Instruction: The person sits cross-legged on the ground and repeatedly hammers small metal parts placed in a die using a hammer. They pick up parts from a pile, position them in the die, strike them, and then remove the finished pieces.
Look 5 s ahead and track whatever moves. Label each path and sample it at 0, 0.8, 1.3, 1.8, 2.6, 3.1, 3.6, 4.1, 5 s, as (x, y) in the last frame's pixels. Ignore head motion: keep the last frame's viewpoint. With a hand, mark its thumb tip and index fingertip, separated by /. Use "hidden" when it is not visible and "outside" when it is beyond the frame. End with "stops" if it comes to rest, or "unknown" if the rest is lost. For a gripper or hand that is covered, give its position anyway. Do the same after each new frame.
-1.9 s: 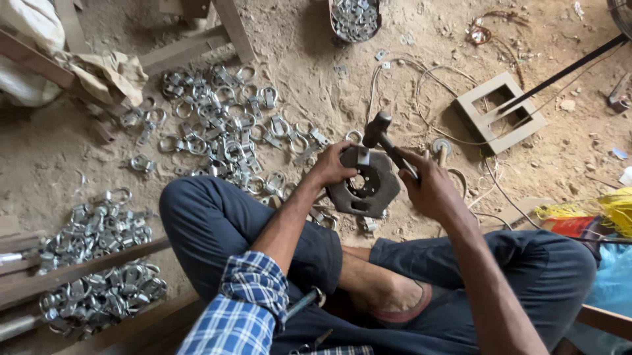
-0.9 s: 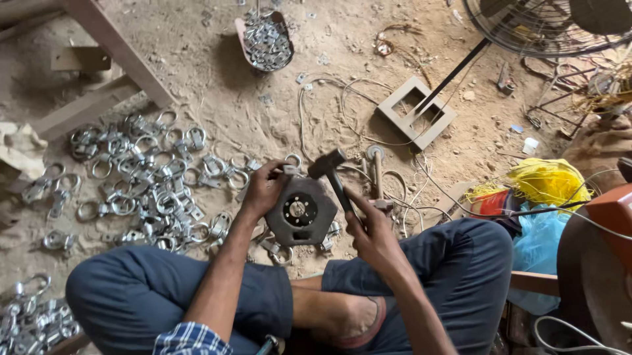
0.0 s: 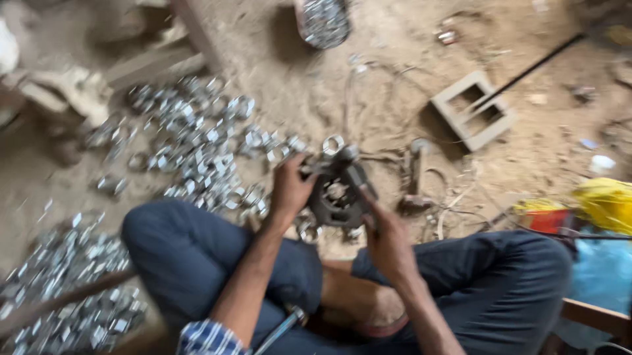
dark metal-handled hammer: (359, 182) (350, 185) (350, 186) (346, 193) (375, 193) (389, 217) (371, 219) (366, 223) (356, 227)
small silver ring clamp: (312, 166) (319, 173) (321, 169) (319, 167) (325, 162) (332, 168) (323, 121) (332, 117) hidden
left hand: (316, 173)/(310, 158) (319, 170)/(314, 162) (318, 170)/(317, 159) (320, 165)/(318, 157) (319, 156)/(317, 149) (336, 175)/(333, 157) (336, 124)/(327, 116) (347, 127)/(335, 115) (338, 199)/(339, 155)
right hand: (366, 220)/(363, 186) (362, 217)/(356, 186) (363, 216)/(356, 185) (359, 224)/(350, 192) (377, 227)/(383, 198) (390, 247)/(395, 218) (378, 250)/(381, 222) (376, 257)/(376, 222) (376, 346)/(308, 302)

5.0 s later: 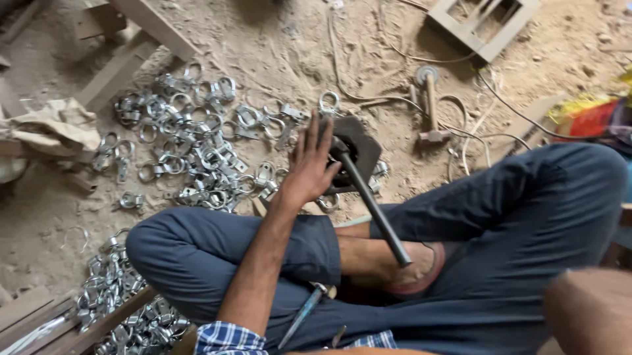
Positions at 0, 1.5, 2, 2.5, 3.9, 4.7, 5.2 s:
dark metal-handled hammer: (363, 192) (360, 172) (327, 193) (284, 183) (279, 181) (439, 116) (429, 118)
large hexagonal steel nut: (346, 155) (346, 155) (346, 155) (341, 159) (391, 137) stops
round perforated metal die stand: (337, 159) (337, 159) (337, 159) (337, 159) (337, 159) (330, 162) (300, 134)
left hand: (339, 167)/(327, 119) (341, 158)/(333, 173) (295, 138)/(317, 149) (241, 140)/(261, 148) (251, 143)/(262, 148) (359, 194)/(332, 163) (338, 161)/(305, 150)
right hand: (370, 344)/(287, 310) (362, 201)/(366, 166) (356, 194)/(356, 176) (318, 203)/(332, 173) (409, 105)/(415, 96) (447, 148)/(434, 151) (434, 155)/(435, 148)

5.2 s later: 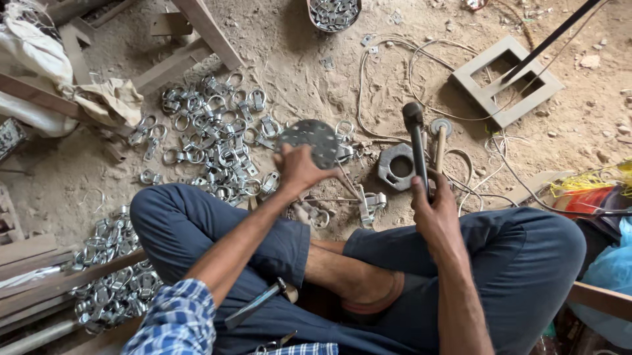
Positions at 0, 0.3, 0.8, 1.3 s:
dark metal-handled hammer: (418, 148) (394, 157) (387, 170) (396, 103)
round perforated metal die stand: (309, 145) (287, 148) (279, 139) (245, 73)
left hand: (337, 175)/(311, 160) (320, 167)/(292, 153) (307, 156)/(281, 151) (275, 98)/(238, 91)
right hand: (415, 180)/(421, 177) (401, 186)/(401, 191) (391, 199)/(401, 190) (395, 163)/(397, 160)

